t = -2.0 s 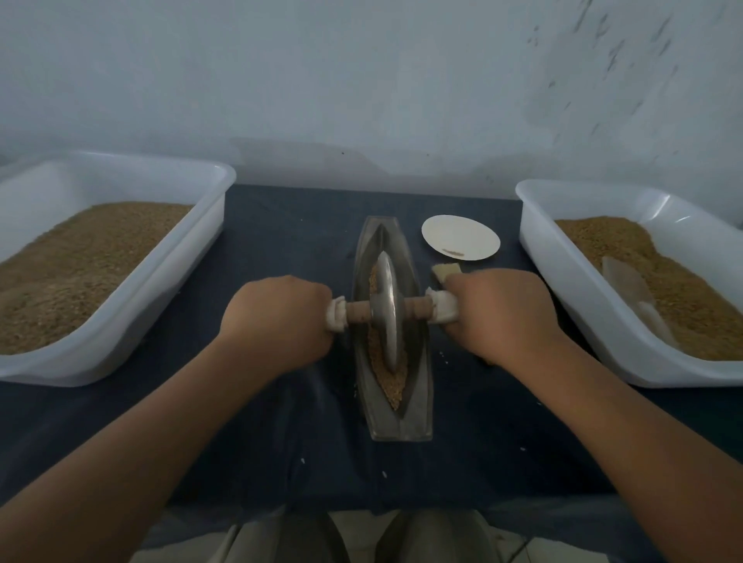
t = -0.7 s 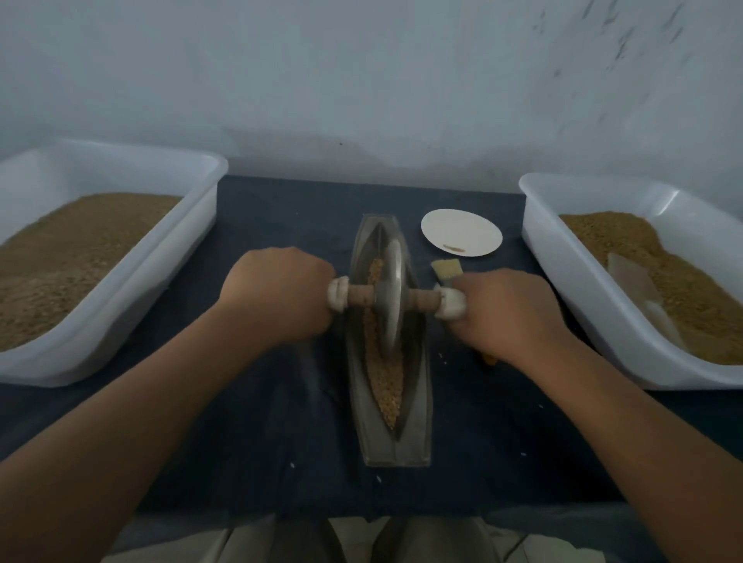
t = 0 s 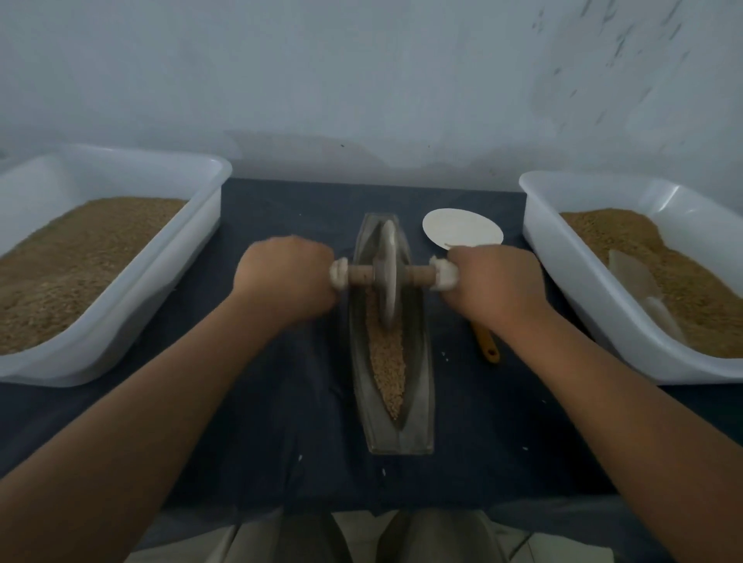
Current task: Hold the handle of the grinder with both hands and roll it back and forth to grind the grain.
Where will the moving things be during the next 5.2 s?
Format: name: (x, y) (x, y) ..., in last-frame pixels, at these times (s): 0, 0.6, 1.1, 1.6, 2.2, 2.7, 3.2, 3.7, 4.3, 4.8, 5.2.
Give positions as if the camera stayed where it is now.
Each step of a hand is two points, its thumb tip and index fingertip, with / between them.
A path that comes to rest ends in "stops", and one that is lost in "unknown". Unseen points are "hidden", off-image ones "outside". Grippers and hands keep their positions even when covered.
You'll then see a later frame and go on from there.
metal grinding wheel with wooden handles: (390, 275) (391, 293) (395, 319) (394, 292) (390, 278) (387, 250) (387, 272) (395, 303) (396, 312) (391, 290) (389, 252)
left hand: (323, 281)/(309, 284) (323, 302)/(305, 303) (317, 323)/(296, 322) (327, 287)/(307, 294) (325, 280)/(309, 288) (335, 254)/(317, 260) (328, 276)/(308, 280) (318, 309)/(297, 311) (312, 316)/(297, 312) (323, 290)/(300, 296) (335, 256)/(314, 259)
right hand: (432, 266)/(457, 281) (438, 291)/(462, 298) (451, 324)/(472, 327) (440, 291)/(460, 302) (437, 273)/(457, 286) (429, 244)/(459, 263) (433, 270)/(456, 281) (441, 300)/(467, 310) (446, 307)/(478, 318) (441, 282)/(469, 293) (431, 244)/(460, 262)

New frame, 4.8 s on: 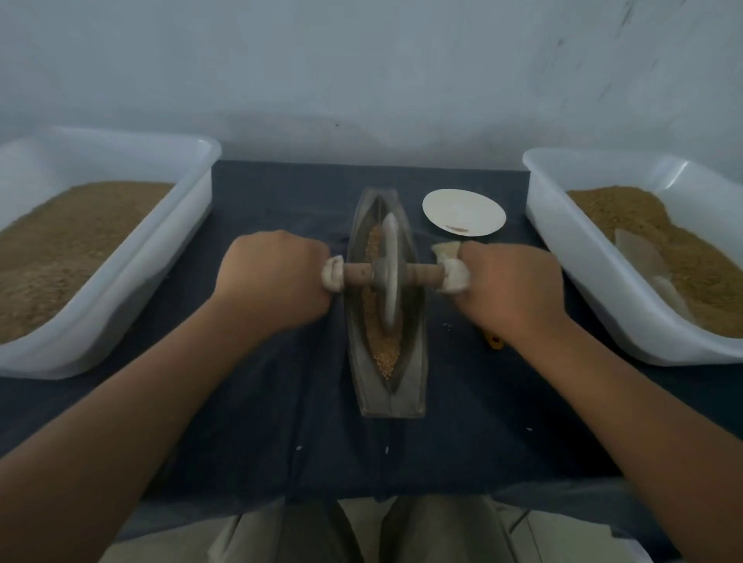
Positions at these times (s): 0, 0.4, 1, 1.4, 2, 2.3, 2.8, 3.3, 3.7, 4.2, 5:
metal grinding wheel with wooden handles: (391, 274) (388, 234) (388, 237) (390, 297) (382, 293) (377, 228) (386, 260) (390, 292) (385, 250) (390, 231) (385, 253)
left hand: (321, 275)/(297, 282) (332, 239)/(311, 243) (334, 238)/(309, 241) (306, 299)/(288, 304) (312, 295)/(288, 303) (330, 227)/(307, 241) (322, 260)/(300, 265) (312, 294)/(287, 297) (324, 251)/(303, 259) (332, 232)/(312, 236) (324, 256)/(302, 266)
right hand: (443, 264)/(472, 275) (432, 225)/(462, 243) (436, 237)/(462, 251) (449, 287)/(478, 299) (448, 285)/(469, 283) (438, 223)/(459, 236) (436, 254)/(467, 270) (446, 285)/(477, 299) (435, 239)/(465, 257) (434, 229)/(462, 247) (434, 242)/(465, 261)

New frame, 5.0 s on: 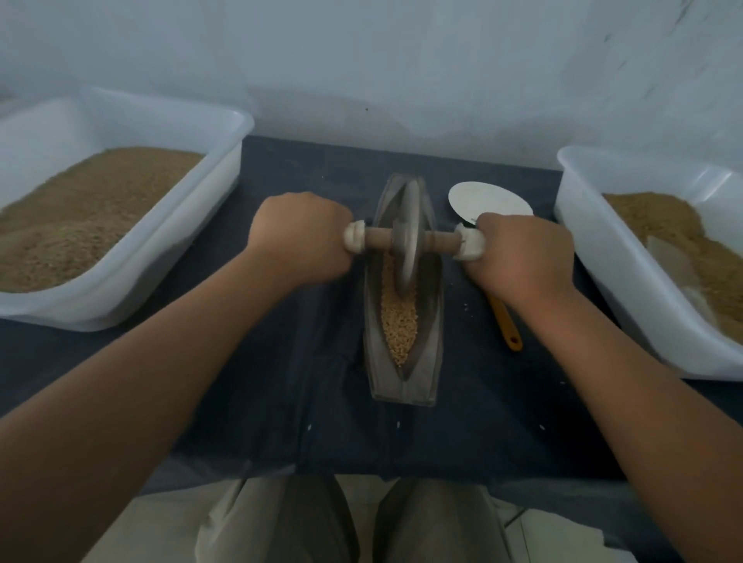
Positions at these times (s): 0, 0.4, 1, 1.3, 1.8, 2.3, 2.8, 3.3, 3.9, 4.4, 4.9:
metal grinding wheel with wooden handles: (410, 239) (407, 240) (406, 267) (406, 235) (402, 223) (411, 252) (409, 277) (409, 257) (417, 251) (411, 232) (414, 257)
left hand: (349, 237)/(327, 245) (346, 239)/(325, 244) (333, 270)/(313, 268) (348, 229)/(328, 237) (346, 227)/(327, 233) (346, 246)/(323, 249) (332, 278)/(310, 277) (345, 250)/(320, 254) (345, 246)/(328, 246) (352, 231)/(329, 233) (344, 247)/(327, 249)
right hand: (460, 233)/(490, 254) (459, 243)/(489, 255) (465, 271)/(494, 277) (457, 229)/(487, 248) (455, 217)/(488, 232) (463, 262)/(491, 270) (470, 282)/(489, 288) (465, 267)/(489, 274) (464, 263)/(486, 272) (460, 232)/(488, 247) (467, 277)/(486, 280)

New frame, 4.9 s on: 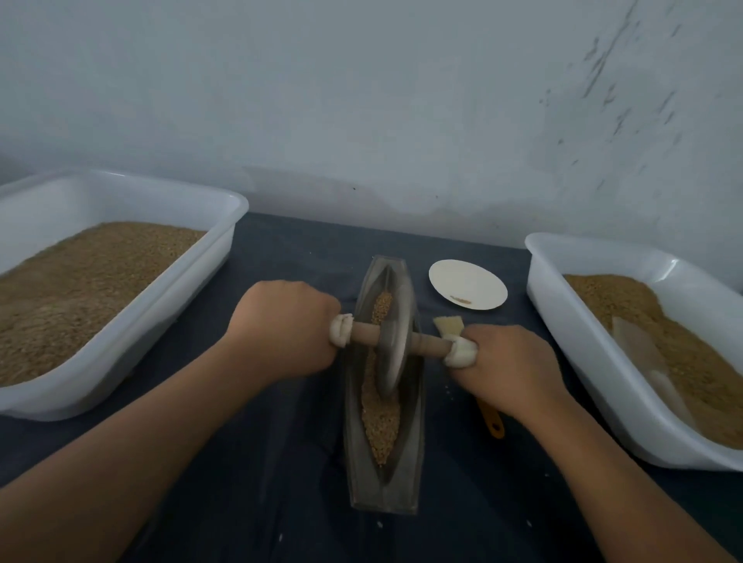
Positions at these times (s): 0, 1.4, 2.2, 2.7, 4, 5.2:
metal grinding wheel with wooden handles: (396, 339) (390, 326) (388, 310) (389, 313) (398, 300) (393, 306)
left hand: (328, 328)/(311, 330) (332, 323)/(310, 323) (331, 313)/(313, 317) (331, 313)/(314, 316) (339, 301)/(323, 300) (332, 305)/(317, 305)
right hand: (447, 360)/(466, 362) (442, 345)/(464, 348) (437, 305)/(461, 322) (437, 314)/(465, 331) (442, 305)/(462, 327) (443, 316)/(465, 329)

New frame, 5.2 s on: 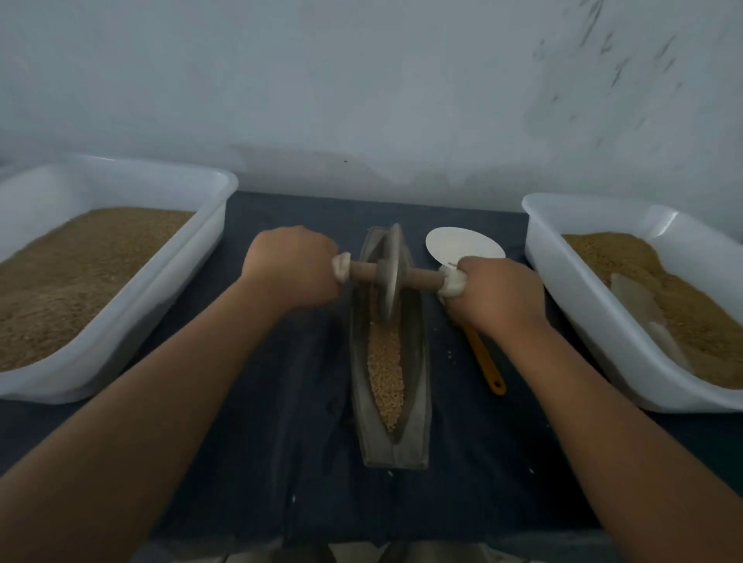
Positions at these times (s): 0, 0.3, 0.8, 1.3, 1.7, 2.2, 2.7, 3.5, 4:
metal grinding wheel with wooden handles: (391, 275) (395, 328) (387, 280) (387, 288) (407, 329) (392, 288) (388, 270) (393, 282) (387, 275)
left hand: (330, 277)/(314, 278) (319, 328)/(297, 330) (327, 282)/(309, 291) (320, 295)/(307, 301) (325, 314)/(306, 317) (331, 289)/(310, 298) (330, 272)/(311, 277) (331, 283)/(312, 289) (329, 282)/(310, 288)
right hand: (442, 282)/(464, 293) (465, 353)/(457, 342) (444, 277)/(466, 292) (444, 292)/(471, 304) (468, 373)/(470, 364) (441, 279)/(468, 299) (442, 278)/(467, 290) (444, 285)/(465, 299) (441, 272)/(467, 288)

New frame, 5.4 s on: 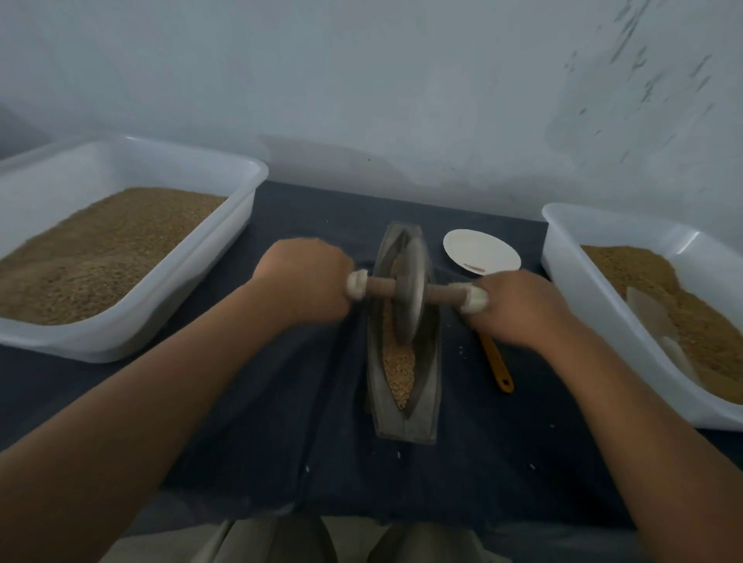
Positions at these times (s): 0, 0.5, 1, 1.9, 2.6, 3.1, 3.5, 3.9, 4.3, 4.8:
metal grinding wheel with wooden handles: (411, 290) (410, 265) (406, 277) (414, 283) (407, 303) (417, 267) (406, 275) (410, 321) (417, 256) (409, 264)
left hand: (344, 289)/(329, 294) (352, 263)/(336, 264) (344, 274)/(329, 279) (344, 281)/(331, 283) (339, 302)/(320, 305) (358, 260)/(341, 258) (348, 281)/(329, 283) (331, 318)/(309, 320) (366, 255)/(345, 248) (350, 270)/(335, 273)
right hand: (462, 303)/(483, 315) (456, 265)/(477, 287) (461, 284)/(486, 300) (464, 308)/(481, 315) (468, 319)/(487, 326) (459, 282)/(479, 303) (461, 286)/(486, 298) (474, 343)/(468, 334) (462, 277)/(480, 290) (460, 271)/(484, 290)

